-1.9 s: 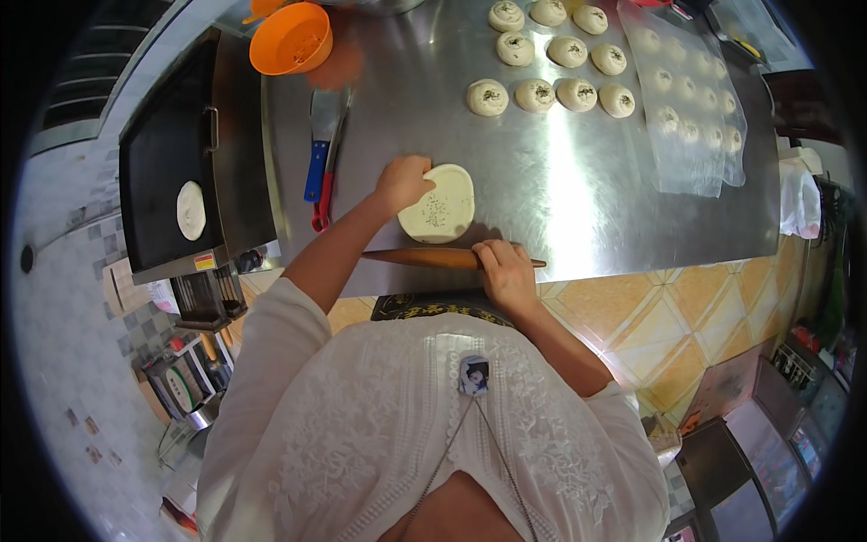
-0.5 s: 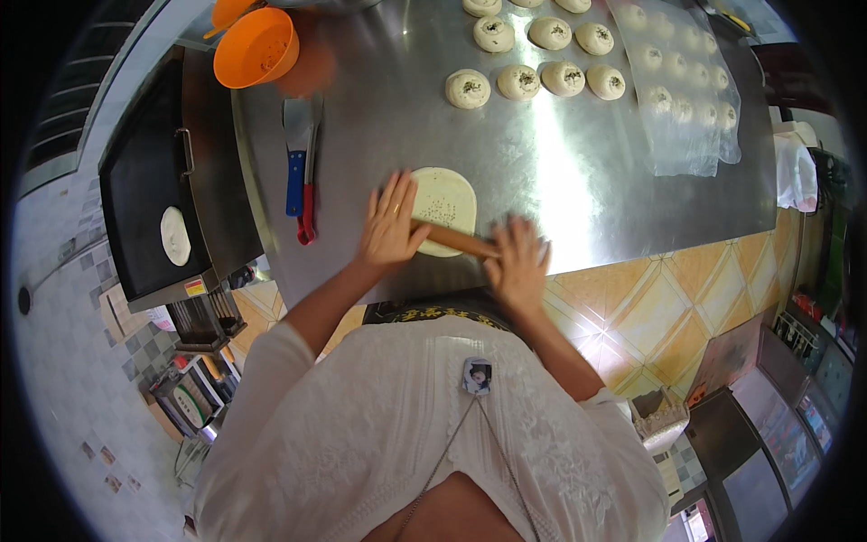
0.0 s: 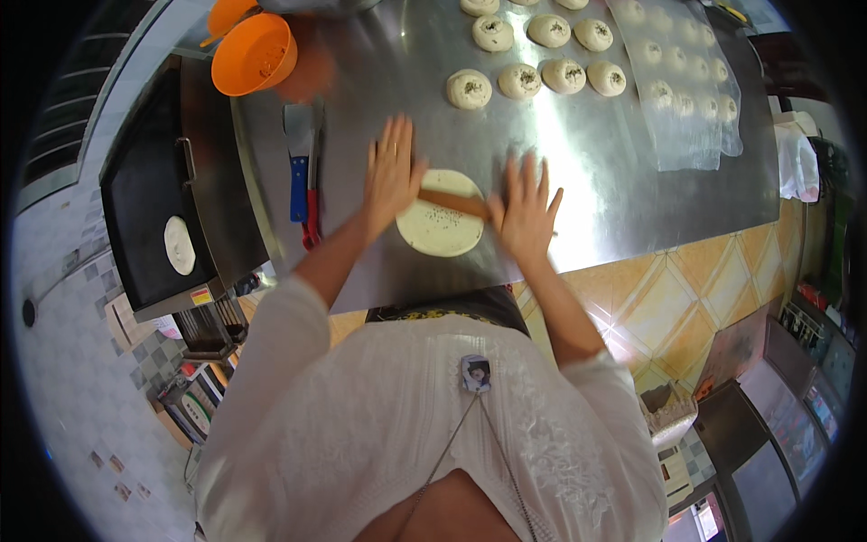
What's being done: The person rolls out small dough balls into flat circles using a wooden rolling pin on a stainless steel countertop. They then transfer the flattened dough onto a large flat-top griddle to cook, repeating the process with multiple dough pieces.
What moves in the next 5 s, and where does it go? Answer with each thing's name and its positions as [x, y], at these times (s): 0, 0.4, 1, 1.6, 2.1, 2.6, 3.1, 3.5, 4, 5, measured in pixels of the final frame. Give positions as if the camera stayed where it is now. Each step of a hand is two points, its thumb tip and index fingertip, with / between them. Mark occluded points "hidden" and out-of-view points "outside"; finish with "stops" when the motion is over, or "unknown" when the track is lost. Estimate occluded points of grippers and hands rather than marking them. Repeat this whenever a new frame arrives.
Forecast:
wooden rolling pin: [463, 206] [464, 223] [461, 181] [505, 176] [508, 156] stops
flat herb-speckled dough round: [440, 213] [447, 212] [443, 207] [448, 210] [443, 213] [416, 231] [204, 184] [183, 177] [182, 178] [168, 184]
left hand: [425, 160]/[407, 119] [428, 202]/[416, 156] [409, 149]/[384, 116] [448, 211]/[431, 163] [423, 200]/[419, 190] [377, 220]/[380, 213] [194, 222]/[189, 228] [209, 236]/[206, 236] [185, 201]/[176, 195] [149, 232]/[142, 229]
right hand: [491, 195]/[513, 161] [486, 230]/[503, 193] [471, 137]/[497, 100] [535, 196]/[531, 169] [497, 196]/[484, 169] [421, 174]/[394, 195] [185, 169]/[192, 164] [185, 173]/[169, 165] [187, 148]/[184, 148] [396, 120]/[383, 95]

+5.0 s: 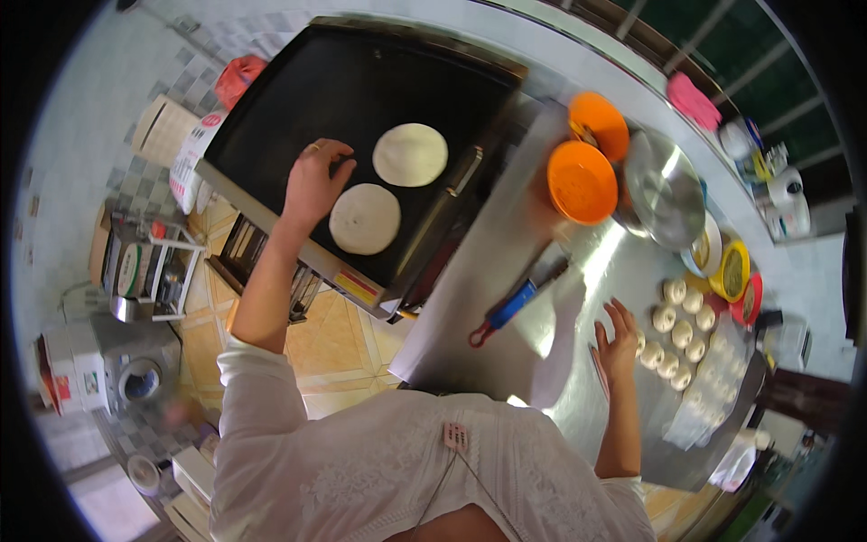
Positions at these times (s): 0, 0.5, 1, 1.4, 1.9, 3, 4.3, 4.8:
wooden rolling pin: [600, 373] [598, 384] [609, 392] [607, 393] [598, 392] [561, 394] [547, 391] [542, 407]
herb-topped dough piece: [635, 343] [630, 335] [558, 374] [558, 379] [559, 372] [569, 359] [556, 365] [548, 379]
left hand: [349, 164]/[347, 151] [616, 329]/[637, 305] [541, 384]/[559, 363] [575, 367]/[587, 342] [519, 367]/[526, 331] [569, 354]/[574, 331] [539, 360]/[548, 333] [525, 360]/[525, 338]
right hand: [596, 324]/[606, 306] [591, 384]/[607, 371] [604, 391]/[618, 378] [603, 392]/[617, 379] [599, 410]/[612, 396] [568, 409]/[576, 393] [560, 404]/[570, 391] [555, 428]/[566, 410]

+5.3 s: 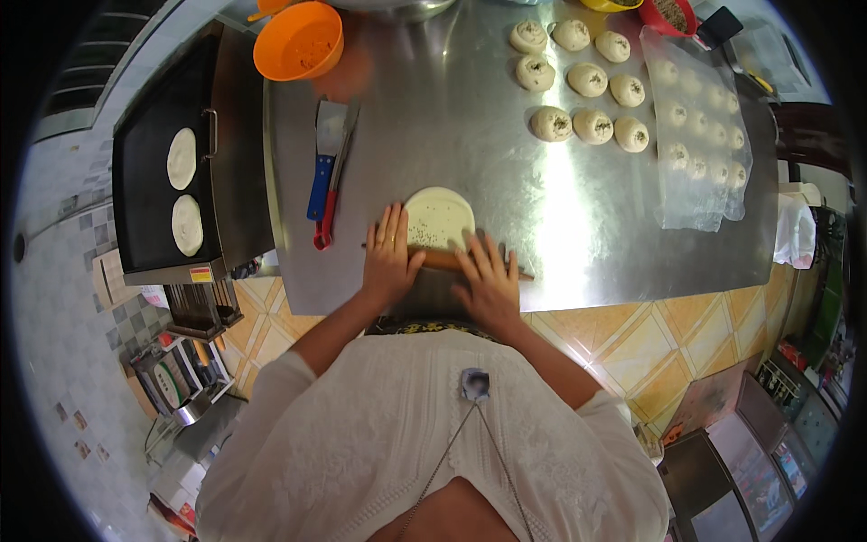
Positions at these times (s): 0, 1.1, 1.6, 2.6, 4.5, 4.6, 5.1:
wooden rolling pin: [448, 262] [461, 294] [458, 238] [449, 265] [462, 265] [471, 241] [472, 228]
herb-topped dough piece: [439, 224] [440, 230] [444, 230] [444, 219] [457, 235] stops
left hand: [421, 234]/[403, 193] [408, 230]/[394, 228] [425, 204]/[408, 167] [407, 252]/[399, 212] [428, 240]/[428, 197] [441, 209]/[437, 166] [439, 185]/[432, 141]
right hand: [454, 283]/[462, 239] [493, 301]/[484, 278] [466, 240]/[485, 203] [475, 281]/[473, 254] [467, 296]/[480, 258] [488, 249]/[508, 215] [499, 230]/[521, 196]

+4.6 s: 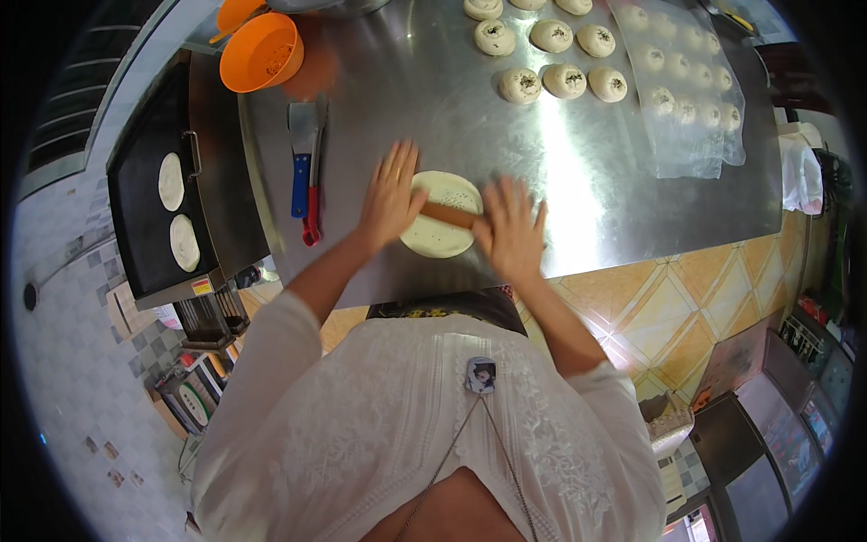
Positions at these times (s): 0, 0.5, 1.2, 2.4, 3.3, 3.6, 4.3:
wooden rolling pin: [457, 217] [458, 203] [505, 144] [523, 154] stops
herb-topped dough piece: [440, 214] [437, 212] [439, 207] [155, 139] [171, 120] [178, 116] [168, 122]
left hand: [425, 190]/[413, 148] [420, 166]/[405, 125] [418, 193]/[411, 184] [199, 160]/[189, 167] [176, 134]/[169, 124] [175, 134]/[171, 120] [176, 141]/[171, 134]
right hand: [477, 223]/[492, 186] [486, 202]/[503, 164] [533, 171]/[531, 141] [159, 121]/[164, 111] [195, 78]/[188, 80] [203, 75]/[197, 81] [200, 106]/[199, 112]

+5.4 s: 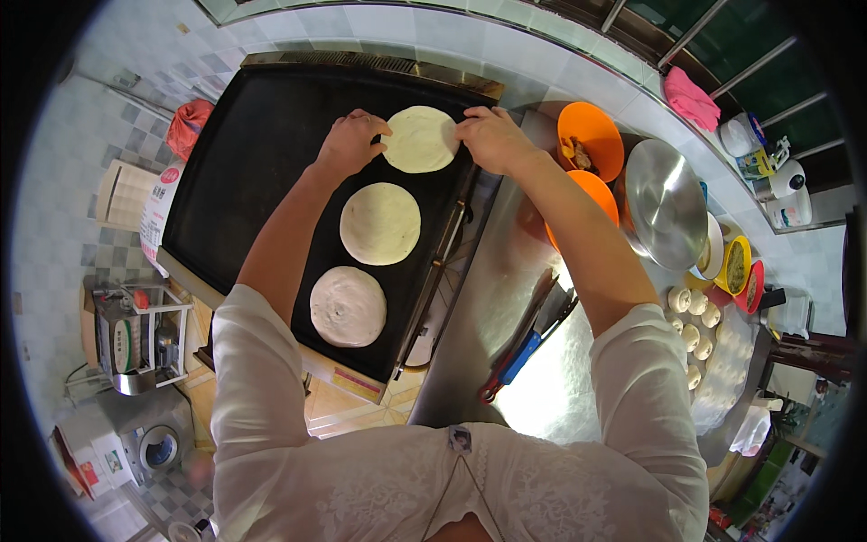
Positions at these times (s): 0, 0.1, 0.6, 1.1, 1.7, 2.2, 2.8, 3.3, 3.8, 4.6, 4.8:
wooden rolling pin: [612, 384] [612, 384] [612, 384] [603, 387] [605, 378] [606, 382] [610, 377] [614, 379] [571, 377] [570, 377] [556, 399]
herb-topped dough piece: [671, 330] [671, 330] [671, 330] [666, 322] [568, 390] [560, 399] [557, 401] [555, 406] [567, 400] stops
left hand: [376, 144]/[384, 129] [376, 135]/[381, 120] [400, 118]/[403, 105] [651, 330]/[663, 303] [558, 397]/[567, 374] [575, 396]/[584, 366] [590, 445]/[608, 428] [578, 407]/[596, 380] [576, 360]/[581, 327] [583, 340]/[581, 306] [559, 378]/[566, 346]
right hand: [472, 140]/[458, 136] [487, 131]/[475, 122] [607, 389]/[622, 370] [607, 397]/[624, 384] [610, 390]/[626, 378] [612, 392]/[627, 381] [622, 399]/[636, 385] [623, 401]/[639, 388] [604, 377]/[629, 359] [602, 371]/[630, 352] [569, 414]/[596, 392]

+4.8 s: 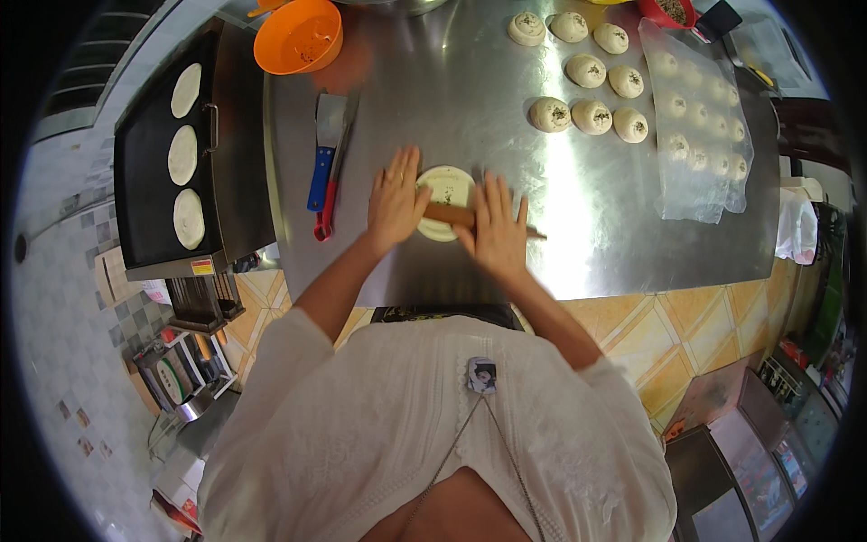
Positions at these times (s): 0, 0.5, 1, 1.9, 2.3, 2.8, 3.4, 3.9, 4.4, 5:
wooden rolling pin: [459, 217] [465, 271] [457, 243] [459, 277] [457, 233] [453, 198] [462, 272] [460, 195] [462, 191] [460, 282]
herb-topped dough piece: [444, 203] [447, 222] [448, 218] [454, 220] [442, 229] [442, 219] [449, 220] [442, 220] [443, 220] [447, 232]
left hand: [428, 187]/[410, 148] [432, 211]/[419, 212] [428, 230]/[406, 192] [457, 206]/[440, 202] [423, 200]/[406, 170] [418, 148]/[386, 116] [452, 202]/[439, 200] [424, 142]/[395, 112] [427, 141]/[402, 109] [445, 216]/[435, 211]
right hand: [459, 225]/[480, 185] [491, 282]/[483, 255] [461, 259]/[473, 220] [493, 285]/[487, 265] [469, 225]/[488, 191] [469, 170]/[492, 132] [494, 277]/[487, 256] [484, 163]/[511, 131] [491, 152]/[523, 122] [493, 287]/[486, 268]

